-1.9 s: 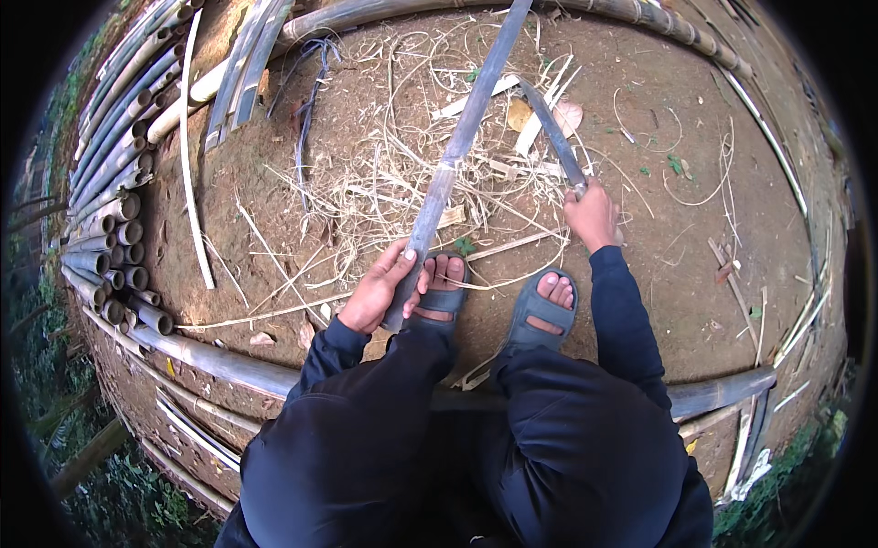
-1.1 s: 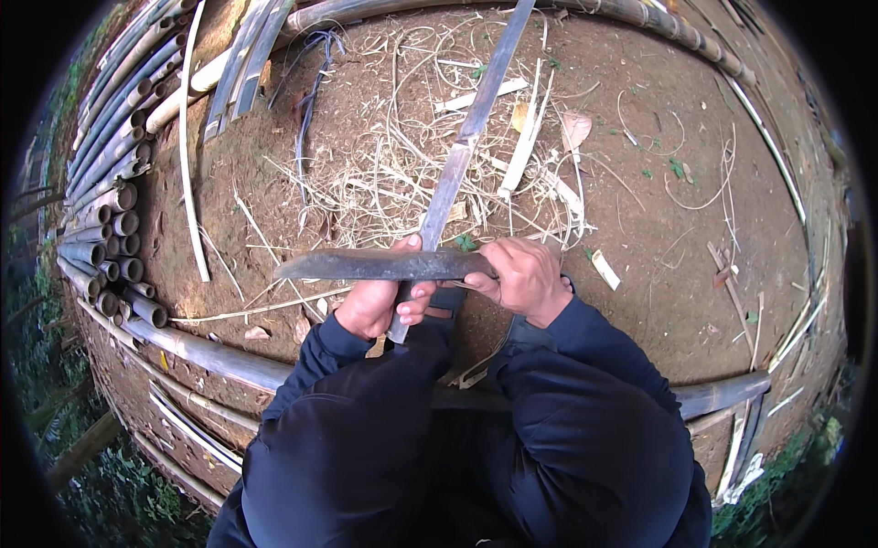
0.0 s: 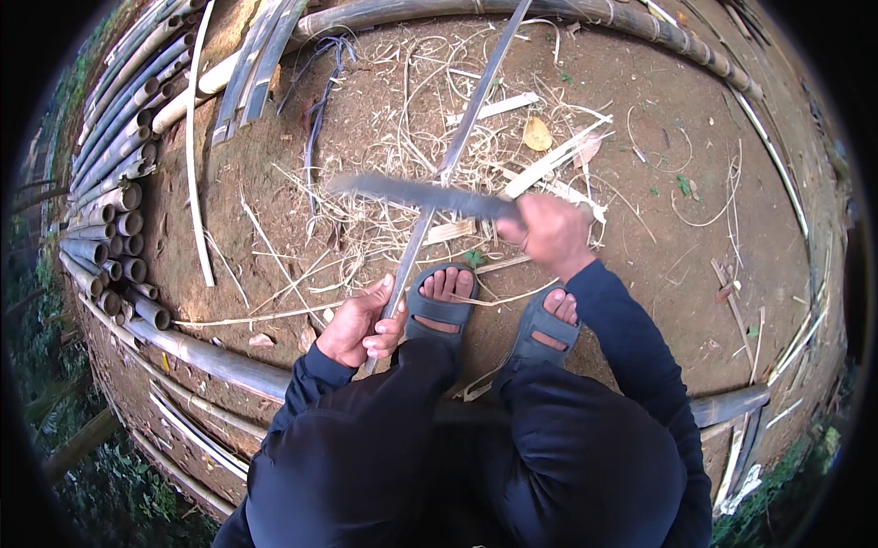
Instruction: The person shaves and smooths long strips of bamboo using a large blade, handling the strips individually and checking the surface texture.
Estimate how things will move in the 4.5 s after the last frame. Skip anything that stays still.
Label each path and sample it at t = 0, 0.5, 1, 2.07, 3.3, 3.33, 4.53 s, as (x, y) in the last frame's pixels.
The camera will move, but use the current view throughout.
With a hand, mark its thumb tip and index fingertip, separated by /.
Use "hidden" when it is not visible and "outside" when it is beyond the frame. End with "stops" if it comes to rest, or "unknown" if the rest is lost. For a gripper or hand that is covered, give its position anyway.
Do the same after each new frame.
long split bamboo strip: (443, 178) (442, 165) (441, 152) (433, 146) (431, 132) (430, 131) (437, 120)
machete with wooden handle: (446, 200) (492, 115) (455, 170) (453, 116) (520, 11) (510, 24) (540, 7)
left hand: (385, 279)/(399, 304) (372, 301)/(382, 324) (359, 314)/(372, 331) (343, 336)/(354, 358) (334, 341)/(341, 359) (332, 341)/(339, 360) (337, 320)/(339, 330)
right hand: (499, 223)/(529, 216) (524, 155)/(549, 171) (508, 173)/(534, 176) (525, 117)/(548, 127) (540, 36)/(559, 59) (538, 39)/(557, 62) (551, 32)/(572, 59)

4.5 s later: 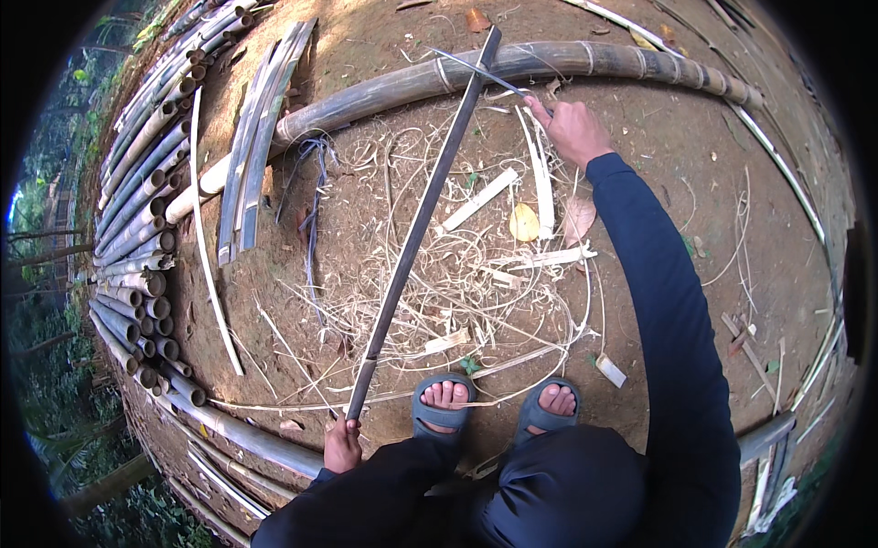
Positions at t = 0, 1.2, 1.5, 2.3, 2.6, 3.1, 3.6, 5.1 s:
long split bamboo strip: (424, 216) (435, 256) (453, 248) (419, 334) (423, 329) (428, 323) (425, 324) (444, 348)
machete with wooden handle: (502, 82) (564, 211) (564, 211) (564, 211) (559, 203) (551, 193) (590, 179) (438, 352)
left hand: (351, 421)/(354, 427) (431, 371)/(418, 399) (465, 385)/(462, 370) (394, 372)/(393, 401) (412, 353)/(418, 379) (415, 359)/(422, 383) (412, 359)/(417, 385) (424, 380)/(428, 403)
right hand: (520, 109)/(549, 131) (433, 286)/(436, 275) (443, 284)/(439, 277) (599, 219)/(613, 197) (582, 245)/(596, 223) (572, 238)/(582, 215) (578, 250)/(581, 227) (480, 375)/(511, 371)

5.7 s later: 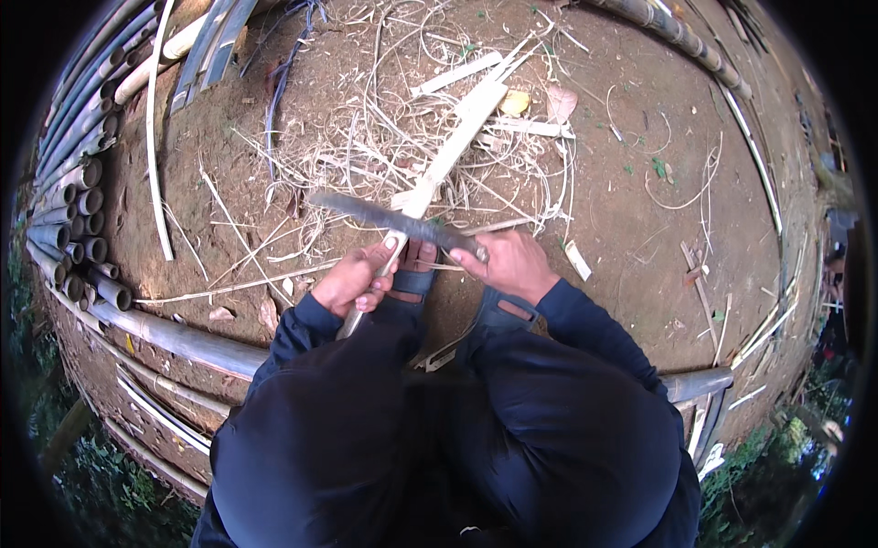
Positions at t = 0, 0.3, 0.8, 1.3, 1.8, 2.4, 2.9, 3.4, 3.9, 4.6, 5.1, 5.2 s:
long split bamboo strip: (418, 201) (419, 207) (412, 199) (416, 199) (413, 212) (398, 176) (425, 186) (423, 190) (423, 190) (417, 190) (427, 182) (419, 182)
machete with wooden handle: (414, 229) (413, 238) (434, 194) (497, 139) (462, 179) (512, 170) (423, 221) (425, 206) (442, 180) (463, 148) (503, 116) (478, 132)
left hand: (390, 239)/(391, 266) (390, 242)/(390, 266) (386, 241)/(389, 265) (378, 250)/(383, 276) (361, 271)/(367, 295) (354, 245)/(372, 278) (391, 226)/(395, 262) (388, 240)/(387, 274) (389, 239)/(387, 275) (382, 242)/(381, 280) stops
right hand: (464, 237)/(488, 240) (466, 242)/(489, 240) (478, 217)/(504, 225) (510, 182)/(532, 195) (508, 186)/(534, 205) (523, 209)/(535, 230) (467, 259)/(489, 242) (463, 230)/(489, 226) (468, 221)/(493, 226) (496, 181)/(516, 195) (515, 155)/(533, 172) (508, 160)/(526, 173)

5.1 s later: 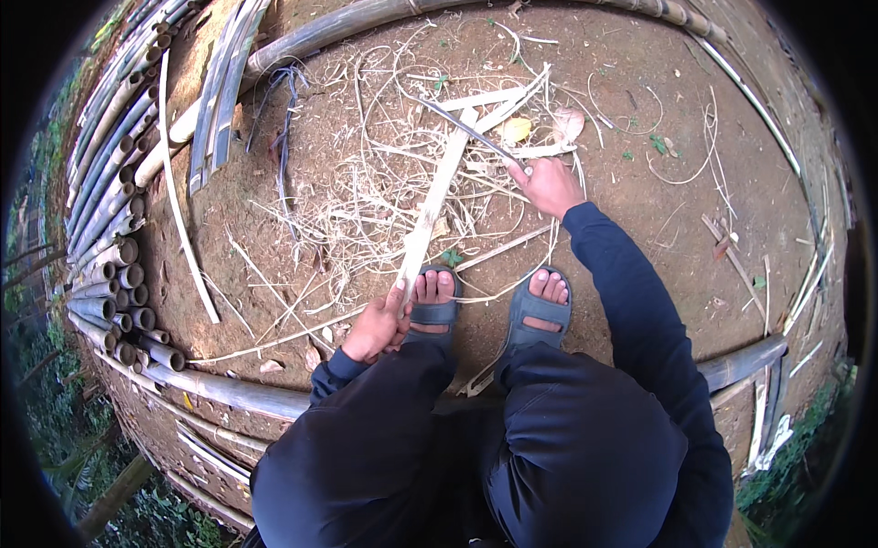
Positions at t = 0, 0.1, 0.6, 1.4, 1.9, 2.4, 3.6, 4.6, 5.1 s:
long split bamboo strip: (428, 219) (421, 221) (429, 220) (366, 204) (77, 150) (277, 192) (411, 174) (404, 197) (410, 194)
machete with wooden handle: (480, 138) (462, 161) (490, 133) (512, 149) (544, 159) (544, 159) (544, 159) (465, 204) (405, 221)
left hand: (399, 282)/(407, 315) (395, 286)/(404, 318) (395, 287)/(403, 323) (339, 283)/(357, 317) unknown
right hand: (504, 172)/(529, 183) (500, 178)/(524, 186) (517, 161)/(542, 174) (535, 168)/(555, 169) (336, 254)/(335, 190) (447, 136)/(493, 135) (546, 188)/(561, 170) (509, 241)/(527, 234) (473, 244)/(491, 227)

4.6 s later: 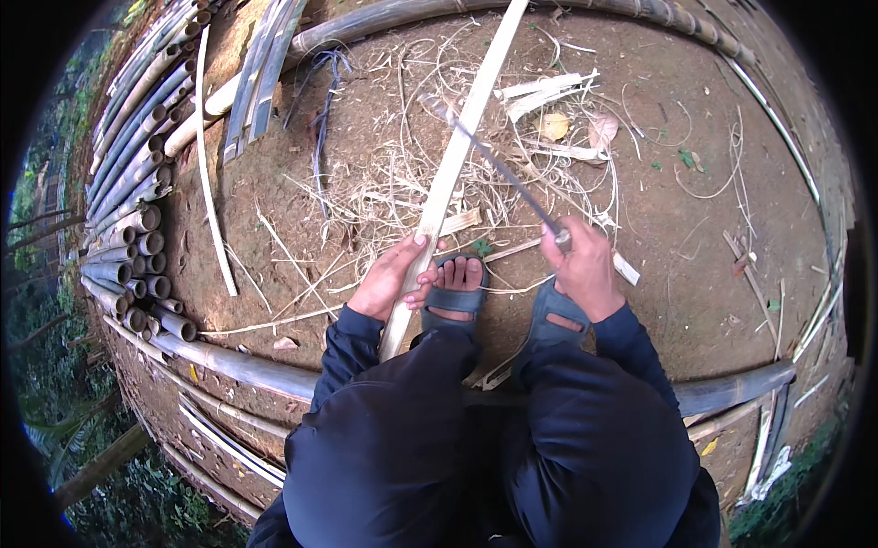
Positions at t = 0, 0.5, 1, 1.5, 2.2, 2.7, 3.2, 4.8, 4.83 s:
long split bamboo strip: (447, 178) (454, 176) (456, 171) (454, 187) (452, 198) (451, 200) (454, 195) (449, 182) (452, 184)
machete with wooden handle: (514, 182) (454, 194) (446, 186) (413, 272) (423, 255) (415, 278) (447, 213) (447, 194) (439, 221)
left hand: (422, 240)/(439, 247) (424, 256)/(433, 273) (417, 283)/(426, 296) (407, 309)/(414, 325) (412, 307)/(420, 323) (419, 306)/(426, 325) (421, 302)/(428, 318) (393, 317)/(399, 334) (391, 319)/(397, 336)
right hand: (545, 232)/(562, 228) (508, 233)/(528, 218) (510, 224)/(526, 213) (490, 289)/(503, 267) (501, 286)/(515, 266) (507, 291)/(521, 275) (518, 252)/(537, 240) (519, 214)/(532, 205) (515, 224)/(526, 213)

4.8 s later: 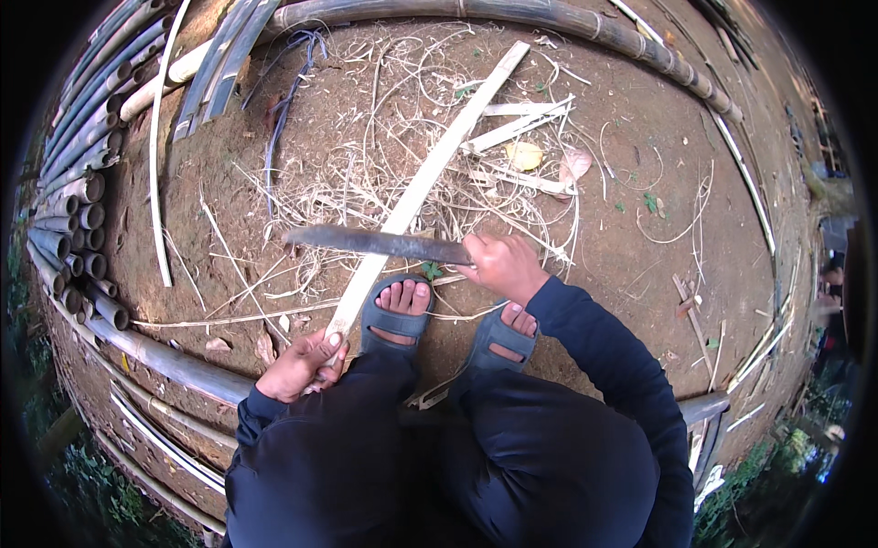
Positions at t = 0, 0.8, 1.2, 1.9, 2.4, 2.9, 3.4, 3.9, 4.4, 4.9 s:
long split bamboo strip: (413, 200) (405, 197) (405, 197) (399, 207) (409, 199) (399, 200) (410, 190) (404, 184) (414, 186) (369, 163)
machete with wooden handle: (398, 247) (438, 186) (500, 116) (378, 250) (377, 260) (404, 213) (481, 112) (439, 157) (551, 94) (545, 184)
left hand: (335, 338)/(340, 355) (317, 355)/(323, 374) (323, 351)/(332, 369) (340, 343)/(341, 362) (338, 346)/(339, 366) (330, 349)/(330, 371) (323, 346)/(323, 367) (313, 347)/(313, 368) (315, 348)/(316, 370) (285, 360)/(293, 379)
right hand: (470, 247)/(484, 238) (501, 199)/(513, 188) (536, 163)/(552, 166) (432, 294)/(452, 276) (436, 294)/(455, 279) (477, 230)/(490, 221) (510, 164)/(523, 164) (498, 178)/(512, 174) (555, 137)/(562, 145) (546, 230)/(553, 236)

